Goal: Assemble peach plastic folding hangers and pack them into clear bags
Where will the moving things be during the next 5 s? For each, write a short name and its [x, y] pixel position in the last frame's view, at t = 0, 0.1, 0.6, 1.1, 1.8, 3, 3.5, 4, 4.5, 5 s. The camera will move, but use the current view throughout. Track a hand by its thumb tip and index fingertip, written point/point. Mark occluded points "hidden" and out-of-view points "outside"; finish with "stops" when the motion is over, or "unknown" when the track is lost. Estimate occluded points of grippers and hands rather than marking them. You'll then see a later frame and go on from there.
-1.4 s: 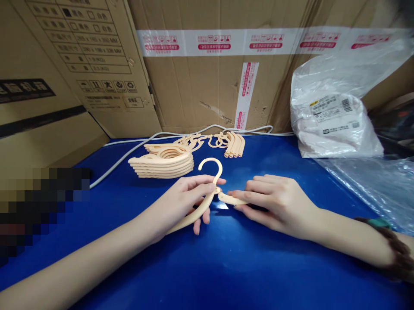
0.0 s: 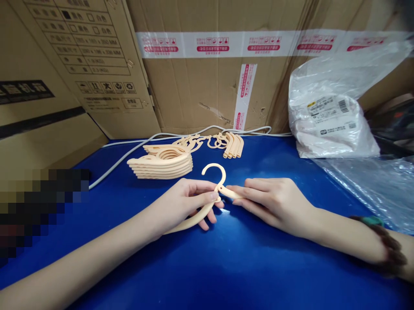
peach folding hanger with hook: [206, 209] [205, 208] [204, 205] [203, 207] [207, 203] [207, 206] [213, 206] [218, 205] [215, 201] [219, 203]
peach curved hanger arm: [233, 195] [233, 196] [231, 201] [231, 203] [230, 206] [229, 207] [234, 211] [241, 201] [242, 182] [239, 180]
left hand: [223, 196]/[227, 203] [222, 195]/[227, 199] [220, 189]/[228, 188] [221, 193]/[227, 191] [223, 193]/[229, 197] [218, 197]/[227, 206] [222, 211]/[221, 213] [219, 214]/[213, 211] [217, 208]/[213, 207] [220, 213]/[217, 211]
right hand: [239, 202]/[226, 190] [238, 201]/[225, 191] [238, 205]/[226, 197] [236, 210]/[226, 200] [237, 213]/[230, 204] [236, 214]/[227, 205] [235, 215]/[231, 211] [236, 210]/[237, 197] [242, 203]/[237, 193] [241, 206]/[227, 195]

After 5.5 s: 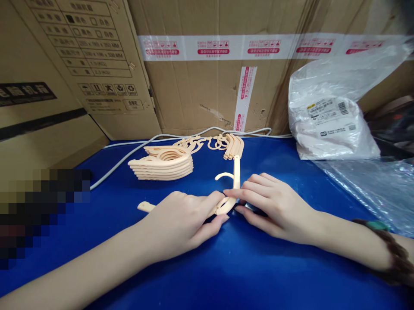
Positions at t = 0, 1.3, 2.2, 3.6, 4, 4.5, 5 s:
peach folding hanger with hook: [221, 206] [243, 207] [240, 209] [246, 200] [246, 204] [244, 199] [240, 200]
peach curved hanger arm: [237, 183] [236, 176] [234, 179] [249, 173] [249, 173] [252, 167] [249, 167]
small peach hanger extension piece: hidden hidden hidden [230, 101] [234, 189] [216, 192] [215, 194]
left hand: [224, 217]/[220, 210] [219, 211]/[220, 210] [178, 129]/[173, 137] [228, 106]/[217, 112] [218, 195]/[223, 197] [216, 192]/[207, 204] [215, 193]/[204, 208]
right hand: [240, 208]/[226, 196] [254, 189]/[239, 190] [239, 217]/[226, 201] [245, 208]/[248, 215] [241, 209]/[244, 211] [242, 203]/[247, 210] [240, 203]/[240, 206]

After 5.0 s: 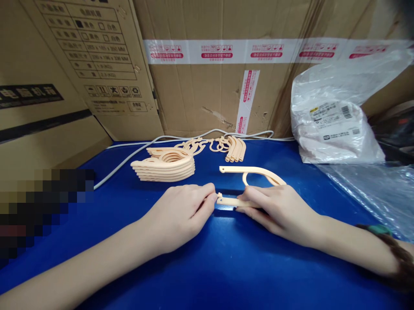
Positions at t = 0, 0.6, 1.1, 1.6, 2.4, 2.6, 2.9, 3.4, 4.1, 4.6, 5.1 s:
peach folding hanger with hook: [243, 203] [242, 204] [241, 205] [241, 205] [242, 207] [242, 208] [241, 208] [240, 209] [239, 208] [240, 211] [239, 213]
peach curved hanger arm: [252, 170] [253, 168] [252, 169] [251, 172] [247, 177] [247, 177] [249, 173] [249, 171] [249, 171] [249, 170] [244, 173]
small peach hanger extension piece: [218, 196] [219, 199] [217, 202] [217, 206] [218, 208] [219, 208] [219, 209] [215, 210] [212, 212] [212, 214] [212, 219]
left hand: [218, 196]/[207, 210] [218, 198]/[209, 214] [226, 207]/[208, 211] [224, 208]/[206, 210] [221, 208]/[206, 213] [221, 210]/[205, 214] [222, 210]/[207, 213] [222, 211]/[207, 215] [221, 210]/[205, 216] [222, 212]/[205, 219] [225, 223]/[206, 222]
right hand: [243, 206]/[243, 210] [243, 209]/[230, 201] [243, 211]/[230, 201] [242, 212]/[232, 204] [240, 215]/[226, 209] [241, 216]/[227, 211] [242, 214]/[229, 206] [242, 214]/[230, 207] [242, 213]/[232, 207] [242, 215]/[230, 208] [243, 217]/[231, 211]

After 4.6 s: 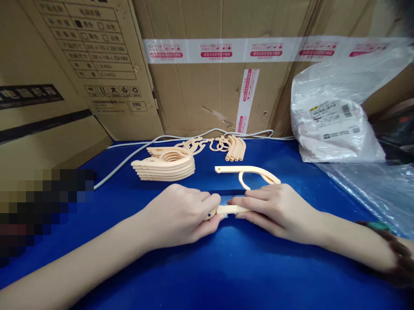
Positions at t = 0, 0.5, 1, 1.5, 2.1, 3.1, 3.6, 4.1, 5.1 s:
peach curved hanger arm: [248, 169] [244, 172] [243, 176] [241, 176] [242, 175] [246, 166] stops
small peach hanger extension piece: [212, 213] [212, 217] [212, 211] [212, 213] [211, 215] [221, 186] [231, 200] [230, 197] hidden
left hand: [222, 211]/[205, 218] [224, 222]/[206, 221] [219, 212]/[208, 218] [217, 208]/[206, 214] [199, 221]/[206, 223] [207, 203]/[216, 215] [205, 199]/[216, 213] [226, 225]/[218, 212] [219, 212]/[226, 213]
right hand: [242, 214]/[230, 207] [242, 216]/[230, 210] [244, 215]/[238, 204] [248, 185]/[244, 189] [247, 185]/[245, 188] [250, 180]/[242, 178] [249, 180]/[245, 180] [249, 179]/[248, 180] [248, 181]/[247, 183]

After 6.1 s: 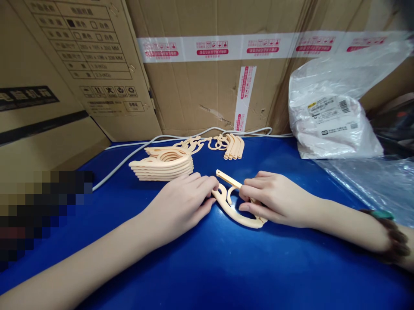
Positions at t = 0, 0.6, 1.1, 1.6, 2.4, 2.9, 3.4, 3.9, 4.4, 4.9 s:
peach folding hanger with hook: [239, 216] [212, 216] [211, 202] [212, 201] [208, 199] [208, 200] [209, 207] [207, 214] stops
peach curved hanger arm: [238, 185] [234, 214] [217, 213] [218, 216] [216, 215] [216, 215] [214, 217] [214, 217] [214, 217] hidden
small peach hanger extension piece: hidden hidden hidden hidden hidden [171, 126] [232, 178] [234, 194] [230, 192] [240, 207]
left hand: [211, 198]/[212, 198] [219, 204]/[223, 185] [204, 194]/[217, 193] [210, 193]/[220, 187] [182, 150]/[176, 149] [180, 122]/[174, 124] [236, 166]/[221, 173] [232, 185]/[211, 190] [234, 197]/[223, 200] [234, 207]/[224, 207]
right hand: [239, 207]/[248, 206] [242, 232]/[231, 226] [240, 208]/[238, 205] [239, 212]/[241, 207] [241, 209]/[241, 205] [241, 208]/[241, 206] [240, 207]/[245, 208] [239, 220]/[229, 185] [253, 188]/[235, 182] [239, 216]/[235, 200]

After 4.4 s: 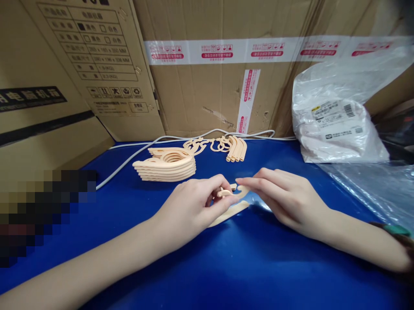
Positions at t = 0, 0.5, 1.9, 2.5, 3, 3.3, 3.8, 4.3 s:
peach folding hanger with hook: [222, 216] [222, 216] [209, 206] [211, 203] [194, 191] [211, 201] [220, 194] [220, 195]
peach curved hanger arm: [223, 216] hidden [215, 221] [218, 219] [228, 217] [230, 213] [228, 194] [228, 196]
small peach hanger extension piece: [234, 195] [245, 210] [249, 221] [246, 192] [244, 184] [243, 184] [245, 183] [248, 189]
left hand: [238, 200]/[227, 202] [239, 209]/[228, 209] [205, 192]/[212, 188] [203, 188]/[214, 190] [241, 232]/[232, 218] [237, 218]/[231, 218] [231, 196]/[228, 201] [232, 198]/[230, 200]
right hand: [258, 191]/[239, 184] [243, 218]/[240, 202] [242, 230]/[241, 219] [242, 198]/[244, 199] [246, 191]/[248, 198] [246, 190]/[246, 196] [247, 189]/[247, 197] [245, 192]/[251, 204]

